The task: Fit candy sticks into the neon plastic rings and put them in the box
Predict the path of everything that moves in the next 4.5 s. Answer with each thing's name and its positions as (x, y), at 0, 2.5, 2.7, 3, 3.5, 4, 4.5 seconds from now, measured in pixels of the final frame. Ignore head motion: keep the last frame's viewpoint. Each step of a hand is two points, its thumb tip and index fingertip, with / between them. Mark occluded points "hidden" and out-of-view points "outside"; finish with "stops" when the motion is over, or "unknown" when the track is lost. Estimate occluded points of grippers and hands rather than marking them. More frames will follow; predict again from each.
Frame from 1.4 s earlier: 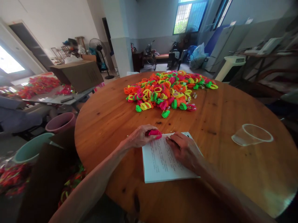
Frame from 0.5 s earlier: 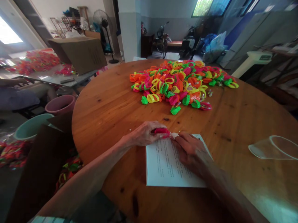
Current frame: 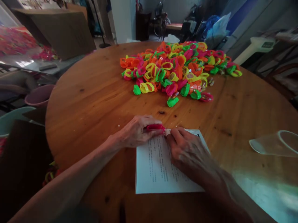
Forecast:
pink plastic ring: (206, 97) (197, 112) (195, 112) (177, 114) (155, 126) (156, 128) (157, 129)
left hand: (162, 133)/(162, 132) (205, 113)/(194, 114) (198, 109)/(191, 113) (175, 113)/(168, 117) (160, 132)/(156, 133) (162, 134)/(159, 133) (162, 135)/(159, 133)
right hand: (173, 142)/(170, 144) (213, 110)/(209, 111) (213, 118)/(209, 121) (207, 124)/(205, 132) (174, 139)/(173, 144) (173, 142)/(168, 141) (175, 145)/(165, 144)

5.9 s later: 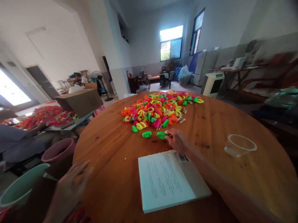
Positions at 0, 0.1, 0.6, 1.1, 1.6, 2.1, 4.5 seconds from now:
green plastic ring: (162, 135) (159, 141) (155, 153) (154, 153) (154, 153) (155, 153) hidden
left hand: (94, 168)/(95, 162) (111, 164)/(113, 155) (156, 154)/(158, 150) (156, 156)/(158, 149) (156, 156)/(159, 152) (156, 156)/(158, 150) (151, 132)/(152, 132)
right hand: (166, 136)/(167, 138) (165, 142)/(164, 143) (162, 137)/(164, 141) (160, 128)/(166, 132) (163, 160)/(163, 159) (164, 159)/(164, 160) (165, 138)/(165, 142)

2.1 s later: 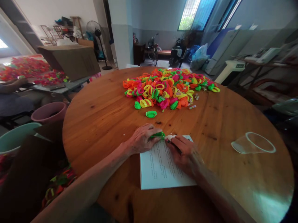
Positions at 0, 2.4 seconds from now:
left hand: (160, 138)/(163, 133) (157, 112)/(158, 112)
right hand: (169, 144)/(167, 144) (172, 121)/(171, 126)

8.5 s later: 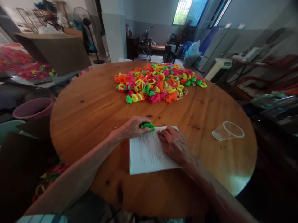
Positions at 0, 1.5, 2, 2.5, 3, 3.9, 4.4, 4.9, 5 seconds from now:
orange plastic ring: (169, 98) (169, 98) (171, 96) (162, 106) (148, 127) (151, 128) stops
wrapped candy stick: (159, 132) (158, 125) hidden hidden hidden hidden hidden hidden hidden
wrapped candy stick: hidden hidden hidden hidden (187, 95) (171, 113) (160, 127) stops
right hand: (161, 134)/(161, 137) (158, 137)/(155, 137) (170, 95)/(172, 97) (167, 108)/(168, 113) (163, 124)/(163, 125) unknown

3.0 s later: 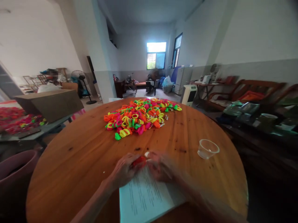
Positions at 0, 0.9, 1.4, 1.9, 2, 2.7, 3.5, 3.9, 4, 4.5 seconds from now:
orange plastic ring: (139, 162) (141, 163) (141, 162) (141, 161) (141, 161) (142, 162) (138, 160) (16, 215) hidden hidden
wrapped candy stick: (162, 125) (152, 145) (143, 162) (144, 162) (143, 162) (142, 159) (81, 179) (43, 192) hidden hidden
left hand: (141, 162)/(142, 158) (140, 168)/(142, 160) (143, 166)/(143, 159) (143, 166)/(143, 160) (143, 166)/(143, 160) (142, 165)/(144, 157) (139, 162)/(140, 160) (24, 211)/(26, 203) unknown

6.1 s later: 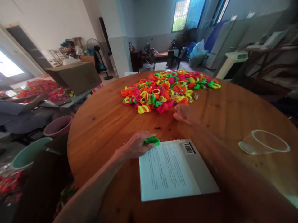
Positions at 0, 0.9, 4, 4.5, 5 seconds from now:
left hand: (155, 145)/(158, 138) (156, 145)/(156, 145) (148, 144)/(147, 132) (146, 139)/(145, 130) (148, 140)/(145, 131)

